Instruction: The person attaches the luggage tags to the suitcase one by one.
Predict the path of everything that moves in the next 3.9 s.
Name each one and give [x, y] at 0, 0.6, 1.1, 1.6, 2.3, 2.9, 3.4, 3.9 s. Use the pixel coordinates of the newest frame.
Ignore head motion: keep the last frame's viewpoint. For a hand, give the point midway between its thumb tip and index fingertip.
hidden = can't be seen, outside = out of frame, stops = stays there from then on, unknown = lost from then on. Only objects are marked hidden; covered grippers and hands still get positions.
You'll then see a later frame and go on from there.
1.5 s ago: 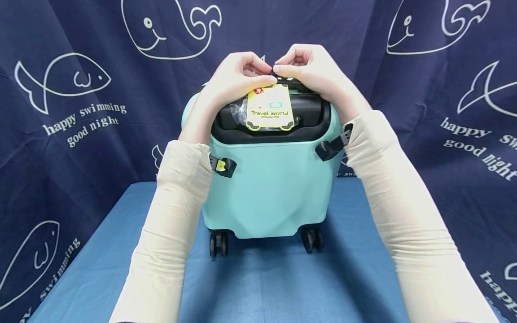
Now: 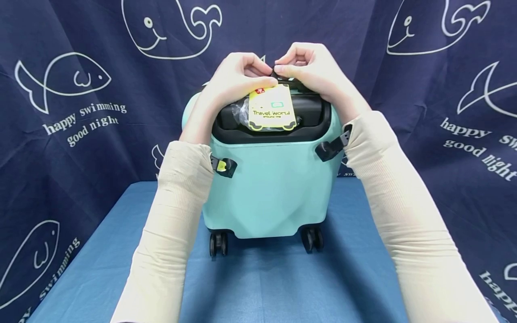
left hand: [277, 77] [275, 76] [274, 75] [261, 70] [262, 112] stops

